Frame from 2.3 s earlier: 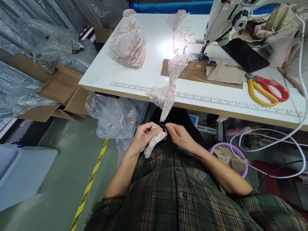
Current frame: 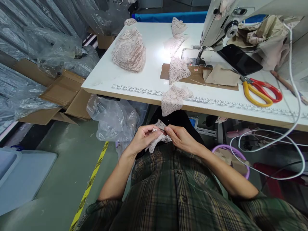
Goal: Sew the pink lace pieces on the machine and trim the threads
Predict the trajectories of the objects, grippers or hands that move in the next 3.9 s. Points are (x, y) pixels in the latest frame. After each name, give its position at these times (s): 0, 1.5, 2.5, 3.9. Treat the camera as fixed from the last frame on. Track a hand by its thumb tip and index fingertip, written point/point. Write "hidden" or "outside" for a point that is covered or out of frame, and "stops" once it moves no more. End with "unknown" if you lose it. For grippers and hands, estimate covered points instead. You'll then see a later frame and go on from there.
blue thread snips: (164, 130) (178, 147) (166, 131) (179, 131)
pink lace piece: (174, 98) (164, 145) (163, 136) hidden
pink lace piece: (178, 69) (178, 69) (178, 69) (165, 135)
left hand: (164, 133)/(162, 137) (165, 137)/(169, 133) (165, 134)/(162, 135) (168, 150)/(169, 154)
right hand: (164, 129)/(167, 138) (171, 151)/(164, 150) (167, 131)/(167, 140) (170, 131)/(171, 130)

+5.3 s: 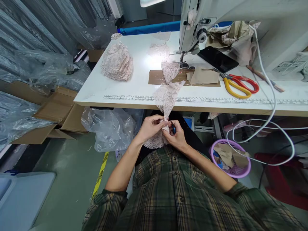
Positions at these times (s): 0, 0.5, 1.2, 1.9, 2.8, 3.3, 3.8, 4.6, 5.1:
blue thread snips: (173, 129) (175, 124) (161, 122) (170, 133) (174, 143) (163, 130) (161, 130) (181, 135) (174, 128)
pink lace piece: (159, 133) (165, 138) (157, 137) (157, 138) hidden hidden hidden hidden hidden
pink lace piece: (167, 97) (167, 97) (167, 97) (167, 97) (157, 145) (155, 142) (156, 140) (157, 143) (157, 143)
pink lace piece: (170, 71) (170, 71) (170, 71) (170, 71) (170, 71) (170, 71) (170, 71) (174, 114) (168, 133)
left hand: (169, 124)/(167, 123) (165, 129)/(163, 128) (158, 126)/(159, 128) (160, 129)/(159, 123) (161, 133)/(165, 129) (162, 135)/(162, 135) (162, 134)/(159, 136) (168, 128)/(165, 133) (170, 154)/(168, 148)
right hand: (162, 132)/(168, 129) (173, 127)/(169, 132) (162, 122)/(162, 132) (163, 137)/(168, 134) (164, 144)/(162, 145) (164, 127)/(165, 139) (161, 130)/(168, 139) (170, 136)/(175, 139) (165, 129)/(166, 129)

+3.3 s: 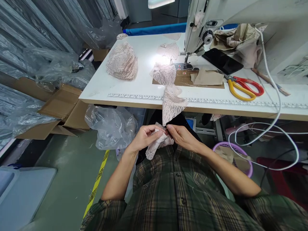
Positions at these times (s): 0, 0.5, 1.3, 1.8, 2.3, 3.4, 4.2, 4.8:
blue thread snips: (166, 129) (163, 129) (184, 134) (177, 127) (178, 141) (170, 136) (176, 132) (169, 123)
pink lace piece: (173, 103) (173, 103) (178, 114) (171, 132) (162, 146) (158, 142) (160, 143) hidden
pink lace piece: (165, 74) (165, 74) (165, 74) (165, 74) (165, 74) (165, 74) (155, 116) (161, 139)
left hand: (165, 134)/(164, 135) (164, 133)/(162, 135) (171, 128)/(167, 133) (172, 153)/(170, 147) (166, 135)/(167, 134) (163, 133)/(164, 134) (146, 128)/(164, 123) (163, 132)/(163, 131)
right hand: (167, 126)/(167, 138) (164, 129)/(170, 138) (173, 135)/(178, 139) (168, 128)/(168, 129) (169, 142)/(167, 145) (161, 140)/(165, 140) (163, 135)/(165, 138) (171, 123)/(168, 132)

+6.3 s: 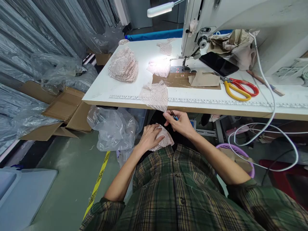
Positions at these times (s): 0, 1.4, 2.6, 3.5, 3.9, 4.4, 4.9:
blue thread snips: (174, 116) (163, 118) (174, 107) (166, 125) (163, 123) (161, 131) (173, 131)
pink lace piece: (155, 96) (155, 139) (160, 136) hidden hidden hidden hidden
pink lace piece: (160, 67) (160, 67) (155, 95) (161, 143) (160, 141) (159, 142) (158, 139)
left hand: (163, 137)/(162, 131) (160, 131)/(162, 132) (163, 137)/(163, 131) (161, 136)/(161, 135) (160, 134)/(160, 136) (161, 135)/(159, 137) (163, 127)/(161, 121)
right hand: (164, 114)/(164, 119) (164, 116)/(168, 129) (163, 107)/(168, 116) (168, 127)/(167, 135) (163, 124)/(165, 133) (161, 131)/(167, 139) (166, 134)/(171, 132)

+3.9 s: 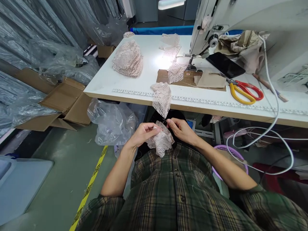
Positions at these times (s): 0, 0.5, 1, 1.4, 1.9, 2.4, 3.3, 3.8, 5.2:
blue thread snips: (166, 121) (163, 129) (175, 130) (183, 118) (174, 142) (166, 129) (170, 136) (182, 124) (167, 129)
pink lace piece: (162, 98) (162, 98) (162, 98) (167, 105) (162, 140) (161, 138) (158, 137) (162, 140) hidden
pink lace piece: (177, 73) (177, 73) (177, 73) (177, 73) (177, 73) (177, 73) (177, 73) (181, 110) (160, 139)
left hand: (163, 131)/(162, 133) (163, 132)/(161, 134) (166, 125)/(163, 118) (174, 126)/(171, 127) (160, 128)/(165, 122) (165, 134)/(164, 134) (161, 128)/(161, 126) (173, 128)/(171, 130) (164, 131)/(164, 132)
right hand: (166, 122)/(167, 131) (163, 128)/(168, 136) (168, 132)/(172, 130) (172, 119)/(173, 114) (168, 144)/(165, 145) (169, 128)/(167, 138) (161, 141)/(167, 140) (171, 126)/(176, 124) (167, 126)/(167, 136)

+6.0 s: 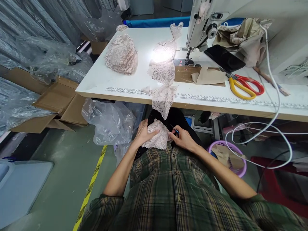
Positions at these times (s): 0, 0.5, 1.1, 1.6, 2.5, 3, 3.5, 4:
blue thread snips: (176, 133) (175, 130) hidden hidden (176, 133) (174, 137) (168, 130) (163, 127)
pink lace piece: (157, 135) (154, 128) (116, 45) (120, 46) stops
pink lace piece: (162, 99) (162, 99) (162, 99) (162, 99) (158, 124) (162, 135) (160, 137) (156, 139)
left hand: (158, 131)/(150, 120) (146, 128)/(143, 125) (119, 29)/(112, 36) (113, 32)/(105, 22) (164, 138)/(162, 149) (158, 132)/(158, 122) (164, 133)/(164, 133) (161, 130)/(162, 132)
right hand: (168, 134)/(173, 135) (170, 130)/(172, 132) (169, 128)/(167, 130) (167, 126)/(165, 128) (167, 133)/(168, 134) (163, 137)/(163, 139) (171, 127)/(167, 136) (164, 127)/(165, 135)

